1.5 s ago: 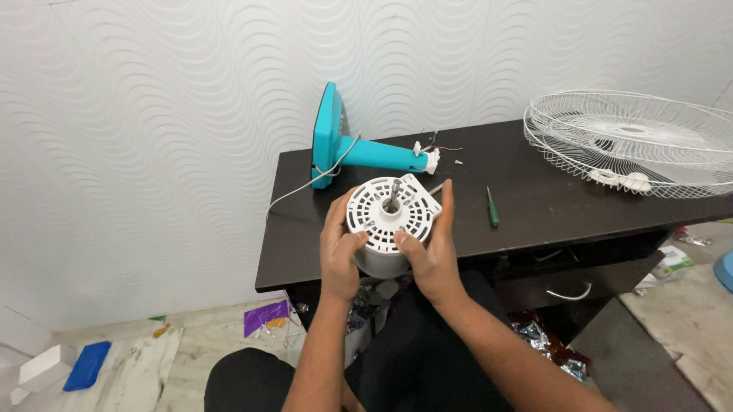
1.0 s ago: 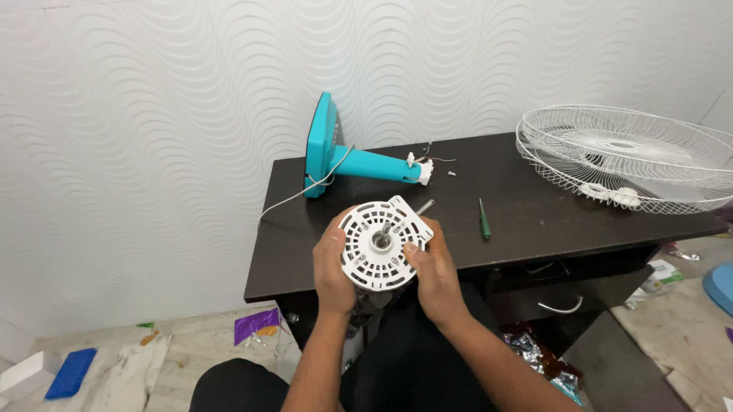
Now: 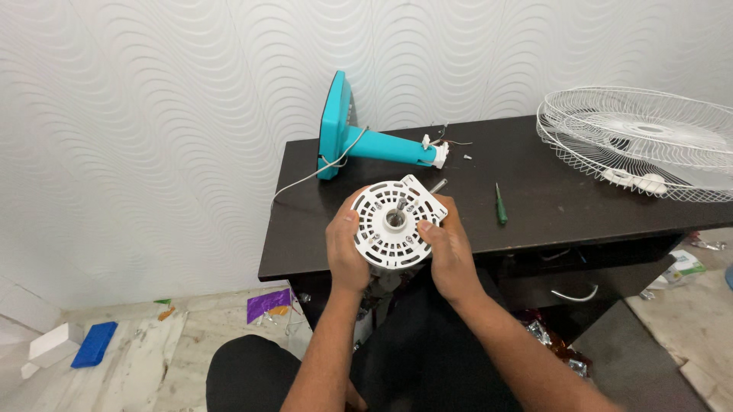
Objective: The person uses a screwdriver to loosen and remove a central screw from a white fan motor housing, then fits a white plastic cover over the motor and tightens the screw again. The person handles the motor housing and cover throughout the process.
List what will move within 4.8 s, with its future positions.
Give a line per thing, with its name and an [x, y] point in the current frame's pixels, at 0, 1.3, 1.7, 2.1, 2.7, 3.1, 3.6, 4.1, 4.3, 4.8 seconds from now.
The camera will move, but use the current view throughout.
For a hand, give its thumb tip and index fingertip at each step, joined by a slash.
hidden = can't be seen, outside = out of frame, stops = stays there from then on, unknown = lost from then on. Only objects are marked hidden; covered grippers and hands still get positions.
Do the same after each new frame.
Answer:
white fan motor housing: [395, 225] [397, 223] [401, 209] [396, 210] [397, 208] [403, 207] [404, 218] [410, 211] [405, 211] [402, 212]
green screwdriver: [500, 207] [500, 207] [500, 207] [500, 207] [500, 207] [501, 203] [507, 188] [427, 234] [427, 231] [423, 228]
left hand: [349, 212]/[376, 192] [347, 211]/[366, 187] [425, 242]/[363, 186] [399, 225]/[370, 187] [421, 224]/[358, 183] [427, 234]/[381, 200] [421, 224]/[375, 215] [426, 231]/[373, 197] [430, 234]/[372, 199] [436, 238]/[372, 208]
right hand: [426, 223]/[418, 205] [429, 219]/[427, 194] [438, 211]/[437, 191] [416, 228]/[439, 198] [434, 236]/[447, 210] [496, 205]/[519, 196] [502, 191]/[501, 184] [418, 240]/[420, 222] [415, 235]/[417, 223] [413, 224]/[423, 225]

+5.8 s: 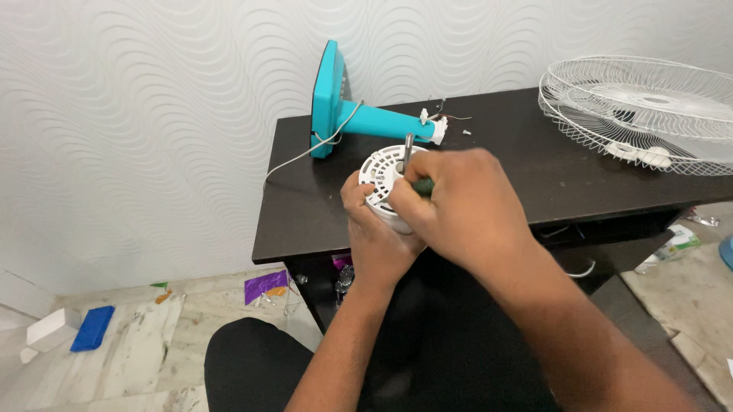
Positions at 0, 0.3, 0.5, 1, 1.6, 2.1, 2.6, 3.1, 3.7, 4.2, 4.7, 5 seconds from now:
white fan motor housing: [391, 185] [406, 183] [408, 183] [410, 182] [407, 193] [398, 181] [389, 180] [389, 186] [389, 188] [388, 193] [391, 196] [399, 195]
green screwdriver: [417, 187] [426, 215] [426, 224] [414, 242] [518, 167] [460, 196] [421, 212] [438, 196] [424, 186] [416, 184] [406, 205] [441, 188]
left hand: [439, 215]/[372, 185] [425, 206]/[371, 182] [423, 205]/[372, 180] [456, 217]/[376, 177] [425, 220]/[357, 159] [393, 206]/[351, 152] [401, 191]/[353, 157] [354, 182]/[340, 155] [344, 185]/[344, 158] [335, 187]/[348, 162] [336, 188]/[357, 165] [340, 187]/[365, 167]
right hand: [400, 184]/[412, 187] [410, 210]/[418, 211] [413, 222]/[415, 219] [407, 242]/[410, 223] [489, 188]/[479, 172] [428, 219]/[432, 191] [419, 251]/[405, 216] [444, 208]/[440, 185] [428, 188]/[424, 176] [414, 187]/[412, 179] [408, 206]/[407, 199] [434, 182]/[436, 185]

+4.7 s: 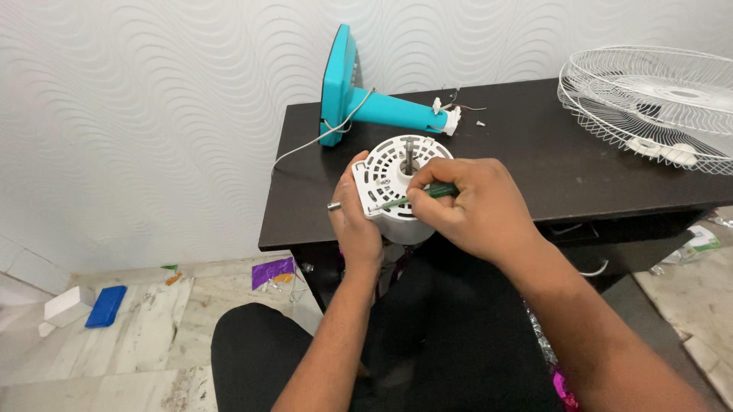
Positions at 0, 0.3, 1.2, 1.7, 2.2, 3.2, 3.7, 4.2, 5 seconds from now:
white fan motor housing: [401, 188] [409, 186] [414, 189] stops
green screwdriver: [417, 197] [454, 181] [490, 163] [504, 168] [527, 197] [498, 231] [513, 224] [498, 172] [464, 166]
left hand: [345, 178]/[368, 155] [349, 176]/[375, 157] [366, 177]/[381, 161] [371, 178]/[386, 162] stops
right hand: [418, 197]/[418, 191] [446, 174]/[448, 178] [485, 158]/[479, 160] [503, 156]/[499, 157] [551, 178]/[529, 175] [508, 220]/[496, 220] [523, 206]/[516, 203] [476, 182]/[476, 164] [439, 178]/[463, 121]

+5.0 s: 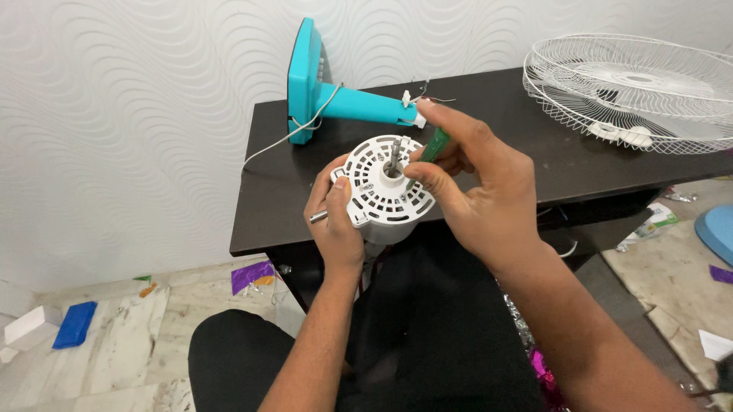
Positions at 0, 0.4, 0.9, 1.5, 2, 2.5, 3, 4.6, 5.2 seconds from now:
green screwdriver: [427, 157] [418, 161] [421, 157] [430, 149] [436, 155] [441, 155] [432, 162] [424, 167] [441, 151]
right hand: [404, 170]/[424, 111] [381, 166]/[406, 128] [403, 151]/[416, 111] [418, 141]/[426, 107] [421, 161]/[433, 112] [422, 146]/[447, 114] [422, 168]/[435, 120] [467, 162]/[460, 157] [416, 157]/[432, 116]

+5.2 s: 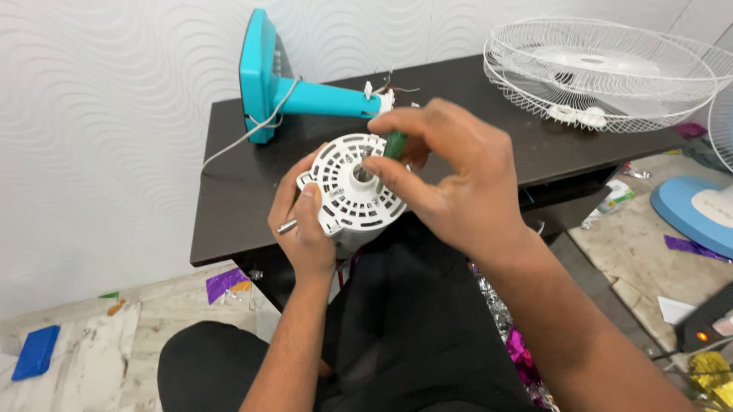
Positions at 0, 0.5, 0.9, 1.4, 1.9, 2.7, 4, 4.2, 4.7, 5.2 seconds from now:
white fan motor housing: [355, 190] [360, 194] [354, 192] [354, 192] [358, 198] [360, 193] [363, 190] [365, 190] [387, 188] [399, 190]
green screwdriver: [391, 156] [384, 164] [371, 161] [377, 170] [385, 184] [388, 183] [389, 163] [395, 144] [492, 130] [514, 184]
left hand: [310, 191]/[319, 160] [313, 190]/[321, 160] [312, 191]/[321, 160] [311, 191]/[321, 160] [314, 199]/[323, 167] [315, 193]/[323, 163] [321, 190]/[330, 159] [320, 190]/[329, 159] [334, 179]/[348, 156] [345, 154]/[361, 142]
right hand: [366, 164]/[377, 121] [359, 163]/[367, 119] [358, 173]/[359, 123] [366, 176]/[370, 129] [378, 191]/[387, 152] [377, 169]/[375, 135] [375, 180]/[381, 128] [372, 162]/[386, 104] [490, 119]/[503, 88] [498, 175]/[490, 171]

